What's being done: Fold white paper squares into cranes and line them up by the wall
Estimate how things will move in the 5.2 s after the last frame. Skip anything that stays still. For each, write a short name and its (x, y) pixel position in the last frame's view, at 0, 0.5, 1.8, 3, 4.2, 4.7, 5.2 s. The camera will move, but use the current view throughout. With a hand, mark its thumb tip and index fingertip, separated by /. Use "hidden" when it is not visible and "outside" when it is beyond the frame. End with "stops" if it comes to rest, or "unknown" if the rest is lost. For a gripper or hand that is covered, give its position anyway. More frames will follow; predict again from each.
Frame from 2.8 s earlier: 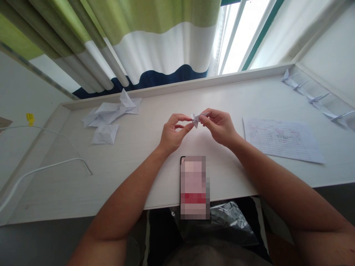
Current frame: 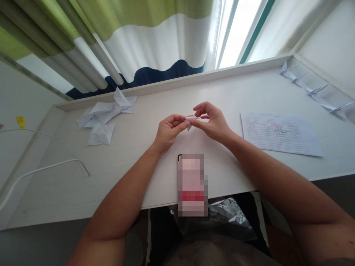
left hand: (190, 123)/(184, 121) (181, 117)/(179, 114) (189, 120)/(185, 119) (190, 120)/(186, 122) (189, 117)/(188, 122) stops
right hand: (186, 120)/(193, 112) (189, 121)/(186, 114) (185, 121)/(187, 120) (187, 121)/(191, 116) (186, 120)/(190, 116) (188, 118)/(193, 116) (186, 121)/(193, 119)

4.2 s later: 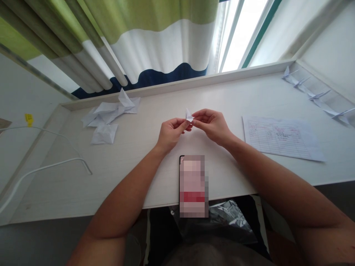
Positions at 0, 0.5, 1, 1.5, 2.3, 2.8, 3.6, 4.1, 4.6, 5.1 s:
small white paper crane: (189, 117) (190, 116) (188, 117) (188, 116) (188, 121) (193, 117) (189, 119) (190, 119) (189, 122) (185, 123)
left hand: (192, 119)/(191, 123) (191, 119)/(190, 122) (191, 118)/(189, 125) (193, 120)/(190, 123) (192, 120)/(190, 123) (193, 120)/(189, 119) (194, 120)/(191, 124) (195, 121)/(192, 125) (193, 120)/(192, 119) (185, 115)/(181, 120)
right hand: (189, 122)/(192, 117) (191, 119)/(195, 118) (189, 123)/(195, 121) (189, 124)/(196, 119) (190, 123)/(193, 107) (190, 120)/(197, 110) (191, 120)/(190, 119) (193, 119)/(192, 120) (191, 125)/(192, 128) (196, 121)/(194, 126)

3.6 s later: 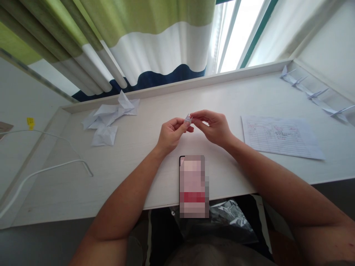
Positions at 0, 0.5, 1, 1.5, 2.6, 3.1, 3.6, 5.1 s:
left hand: (193, 121)/(190, 124) (194, 121)/(191, 125) (192, 120)/(191, 120) (184, 116)/(180, 120) (192, 129)/(186, 124) (191, 123)/(187, 126) (192, 123)/(188, 123) (191, 118)/(189, 121)
right hand: (190, 120)/(189, 119) (192, 119)/(191, 120) (190, 126)/(191, 128) (195, 122)/(193, 126) (195, 123)/(197, 124) (192, 121)/(195, 118) (190, 122)/(193, 124) (190, 119)/(192, 123)

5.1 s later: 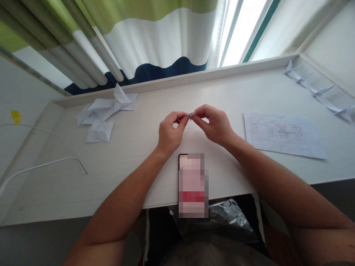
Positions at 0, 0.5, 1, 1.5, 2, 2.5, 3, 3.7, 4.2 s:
left hand: (192, 115)/(189, 118) (190, 115)/(188, 118) (192, 115)/(185, 117) (185, 113)/(177, 113) (189, 113)/(183, 112) (189, 115)/(186, 118) (188, 114)/(186, 119) (191, 116)/(184, 116) (189, 117)/(179, 119)

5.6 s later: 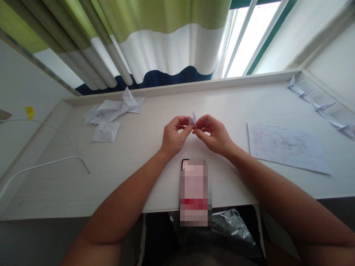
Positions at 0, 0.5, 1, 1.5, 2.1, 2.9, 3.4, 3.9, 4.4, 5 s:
small white paper crane: (193, 120) (196, 120) (193, 119) (192, 119) (192, 124) (198, 121) (196, 125) (193, 126) (196, 127) (194, 125)
left hand: (196, 124)/(190, 121) (195, 124)/(192, 125) (194, 122)/(190, 119) (192, 121)/(183, 117) (194, 122)/(189, 123) (197, 128)/(195, 126) (199, 127)/(195, 125) (198, 124)/(192, 125) (197, 127)/(193, 130) (192, 123)/(188, 125)
right hand: (190, 130)/(197, 127) (194, 126)/(197, 129) (194, 128)/(197, 126) (195, 127)/(193, 120) (194, 130)/(192, 126) (198, 126)/(195, 118) (199, 129)/(198, 130) (196, 128)/(198, 128) (198, 125)/(198, 128) (198, 131)/(194, 127)

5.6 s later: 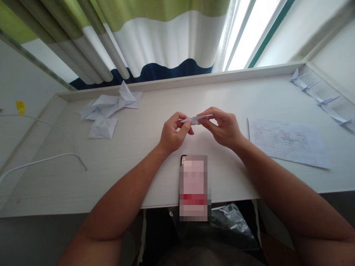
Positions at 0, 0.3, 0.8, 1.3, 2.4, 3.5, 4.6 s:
small white paper crane: (195, 120) (196, 122) (197, 123) (197, 121) (195, 119) (195, 120) (198, 113)
left hand: (193, 121)/(188, 124) (195, 123)/(198, 120) (198, 123)/(193, 124) (198, 124)/(193, 124) (195, 121)/(195, 122) (198, 121)/(190, 121) (198, 119)/(192, 119)
right hand: (198, 120)/(195, 120) (195, 124)/(197, 127) (196, 127)/(196, 128) (198, 125)/(199, 128) (199, 122)/(198, 125) (197, 125)/(195, 122) (194, 119)/(202, 111)

